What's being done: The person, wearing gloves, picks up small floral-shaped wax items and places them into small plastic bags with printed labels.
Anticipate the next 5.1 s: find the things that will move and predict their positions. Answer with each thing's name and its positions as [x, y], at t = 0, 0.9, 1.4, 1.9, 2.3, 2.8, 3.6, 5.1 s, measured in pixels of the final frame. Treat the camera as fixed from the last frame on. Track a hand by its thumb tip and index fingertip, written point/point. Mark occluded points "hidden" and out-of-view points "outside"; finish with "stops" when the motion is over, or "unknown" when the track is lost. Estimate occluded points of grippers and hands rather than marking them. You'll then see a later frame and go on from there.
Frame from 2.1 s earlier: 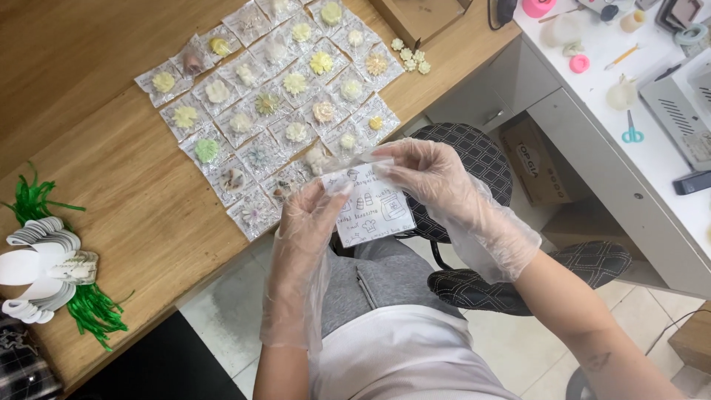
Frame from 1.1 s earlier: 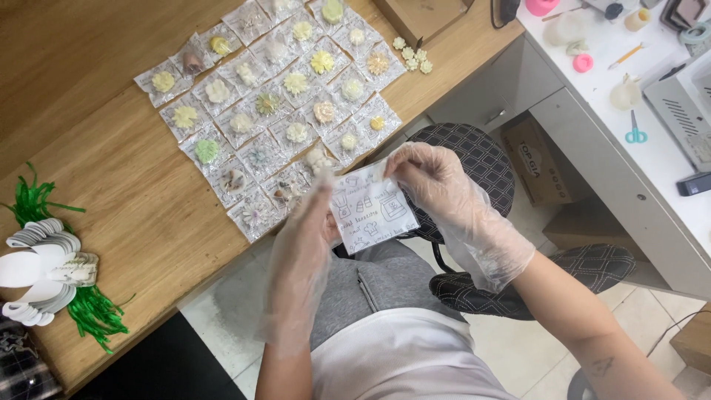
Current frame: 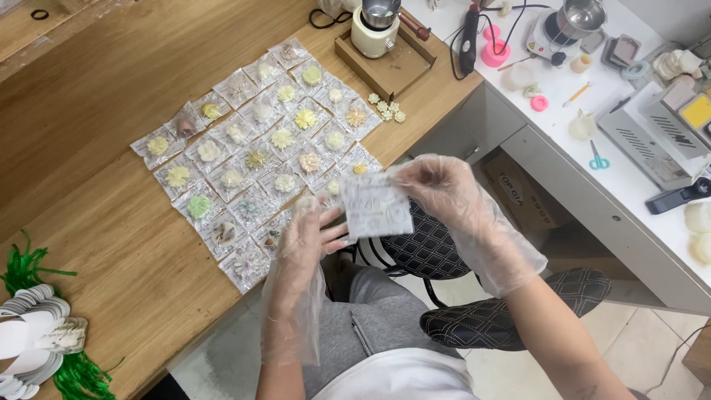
printed plastic bag with wax flower inside: [375, 206] [367, 218] [372, 212] [371, 213] [399, 146] [392, 146] [386, 146] [386, 146]
printed plastic bag: hidden hidden hidden hidden hidden hidden outside [261, 213]
left hand: [347, 209]/[363, 204] [352, 233]/[343, 216] [373, 224]/[376, 216] [379, 233]/[376, 221] [340, 249]/[331, 239] [322, 256]/[315, 248] outside [224, 255]/[194, 220]
right hand: [395, 191]/[394, 189] [381, 198]/[389, 205] [385, 197]/[393, 201] [380, 197]/[386, 206] [405, 149]/[403, 151] [405, 154]/[411, 159] [369, 148]/[368, 138] [336, 220]/[320, 167]

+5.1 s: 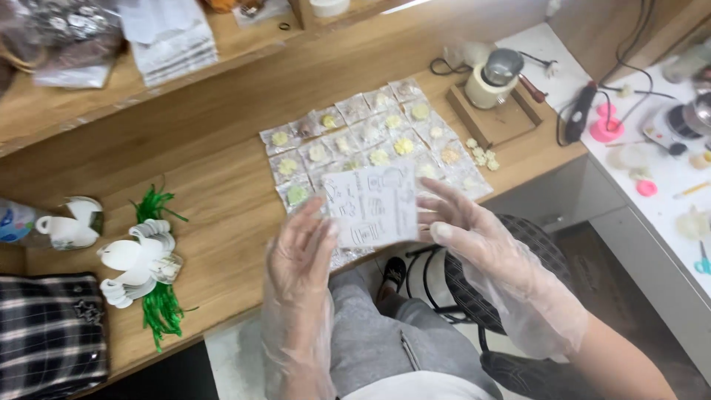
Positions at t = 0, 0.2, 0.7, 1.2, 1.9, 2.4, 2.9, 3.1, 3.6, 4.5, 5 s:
printed plastic bag: [371, 207] [406, 236] [402, 257] [418, 277] [415, 275] [437, 232] [438, 237] [441, 227] [454, 225] [455, 199] [442, 184]
left hand: [334, 232]/[317, 199] [370, 257]/[359, 230] [403, 262]/[399, 253] [419, 272]/[420, 267] [402, 290]/[412, 275] [450, 264]/[403, 224] [450, 254]/[412, 218] [447, 249]/[429, 224] [470, 236]/[423, 203] [467, 209]/[448, 185] [453, 201]/[433, 185]
right hand: [435, 228]/[427, 183] [435, 235]/[424, 214] [443, 262]/[445, 230] [444, 268]/[439, 255] [464, 266]/[447, 253] [463, 252]/[472, 251] [459, 263]/[464, 256] [463, 256]/[468, 248] [476, 247]/[488, 240] [473, 224]/[489, 222] [467, 218]/[479, 210]

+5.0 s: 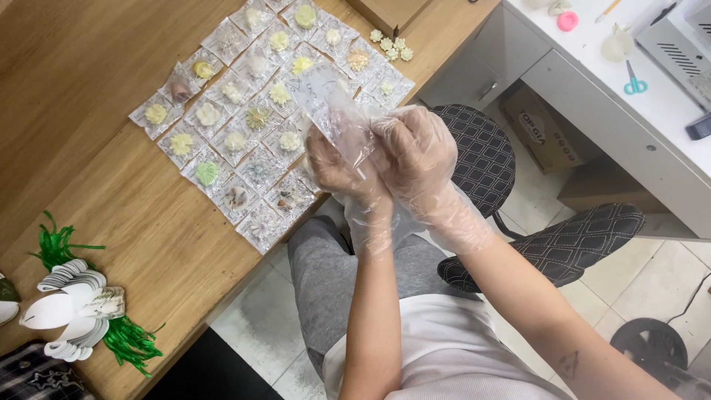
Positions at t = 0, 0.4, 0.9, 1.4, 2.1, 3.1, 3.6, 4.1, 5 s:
printed plastic bag: [331, 109] [334, 123] [344, 126] [354, 118] [365, 118] [341, 156] [341, 153] [353, 151] [371, 113]
left hand: [353, 125]/[327, 113] [343, 126]/[304, 105] [348, 129]/[298, 100] [347, 149]/[318, 95] [374, 145]/[313, 108] [310, 145]/[323, 118] [304, 147]/[338, 136] [327, 141]/[342, 133] [390, 158]/[336, 110]
right hand: [372, 141]/[379, 127] [369, 141]/[380, 132] [374, 130]/[386, 129] [382, 121]/[396, 118] [390, 115]/[401, 114] [359, 163]/[356, 148] [370, 151]/[367, 137] [369, 154]/[370, 140] [392, 126]/[397, 122]

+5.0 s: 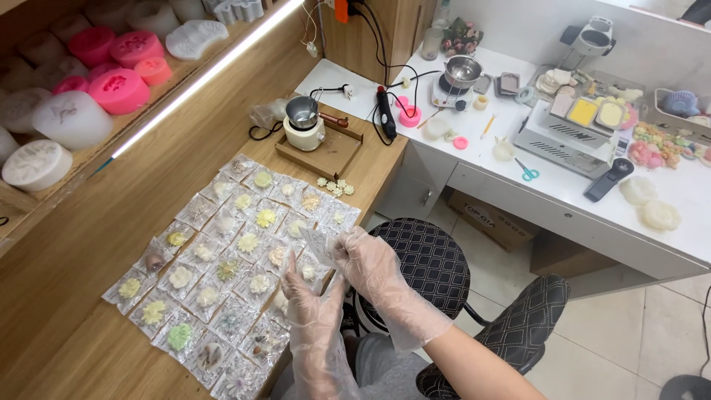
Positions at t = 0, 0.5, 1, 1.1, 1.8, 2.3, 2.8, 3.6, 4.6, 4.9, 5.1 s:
printed plastic bag: [320, 247] [307, 261] [289, 276] [292, 278] [294, 264] [299, 272] [296, 264] [301, 272] [322, 250] [304, 263] [297, 276]
left hand: [344, 278]/[291, 250] [324, 268]/[284, 254] [308, 284]/[268, 267] [307, 283]/[267, 269] [304, 287]/[262, 265] [300, 279]/[285, 266] [309, 287]/[260, 271] [307, 290]/[262, 267] [336, 275]/[290, 251] [253, 293]/[273, 260] [260, 284]/[278, 255]
right hand: [338, 253]/[341, 249] [330, 266]/[337, 263] [316, 287]/[321, 278] [318, 287]/[322, 279] [320, 271]/[323, 263] [316, 275]/[317, 262] [320, 272]/[317, 261] [322, 264]/[328, 258] [336, 247]/[340, 244] [321, 265]/[325, 260] [310, 278]/[312, 271]

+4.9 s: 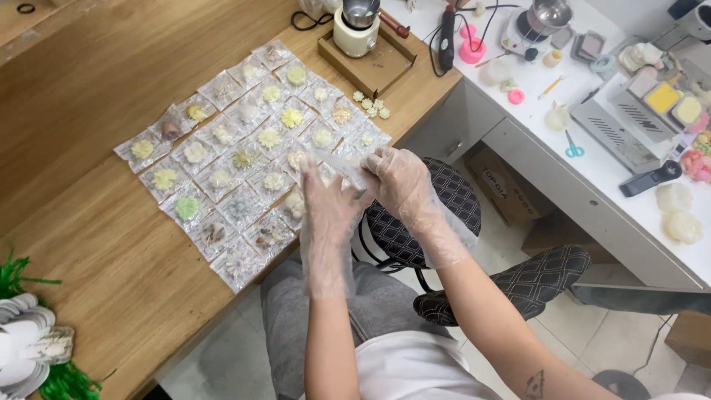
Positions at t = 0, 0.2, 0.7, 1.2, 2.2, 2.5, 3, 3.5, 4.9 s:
printed plastic bag: [344, 168] [335, 179] [310, 191] [277, 204] [289, 176] [286, 178] [276, 197] [272, 193] [314, 184]
small cream wax flower: [384, 112] [384, 112] [384, 112] [384, 112] [364, 160] [312, 209] [292, 205] [287, 196] hidden
left hand: [288, 185]/[310, 159] [298, 177]/[317, 155] [276, 184]/[302, 172] [240, 202]/[268, 192] [246, 179]/[278, 157] [241, 184]/[270, 157] [228, 203]/[250, 162] [232, 201]/[251, 151] [258, 171]/[302, 132]
right hand: [364, 173]/[369, 168] [350, 182]/[354, 176] [344, 201]/[346, 173] [393, 131]/[402, 124] [359, 162]/[361, 152] [311, 222]/[316, 205] [296, 226]/[295, 198] [305, 244]/[301, 211] [355, 203]/[310, 180]

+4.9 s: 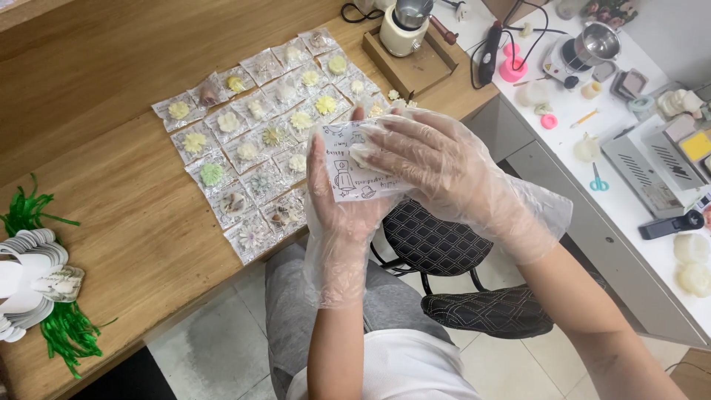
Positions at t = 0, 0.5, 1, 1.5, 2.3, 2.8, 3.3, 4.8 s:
printed plastic bag: [364, 161] [377, 178] [368, 212] [364, 223] [374, 229] [379, 227] [365, 180] [382, 208]
small cream wax flower: hidden hidden hidden hidden hidden hidden [369, 169] [387, 204]
left hand: [310, 138]/[361, 107] [345, 173]/[355, 144] [343, 205]/[351, 201] [334, 216]/[340, 211] [348, 210]/[355, 204] [358, 198]/[369, 196] [334, 186]/[364, 178] [371, 214]/[376, 203]
right hand: [400, 187]/[365, 154] [393, 171]/[382, 168] [380, 192]/[375, 195] [391, 193]/[381, 182] [389, 204]/[380, 199] [396, 201]/[400, 204] [378, 209]/[374, 201] [391, 190]/[405, 197]

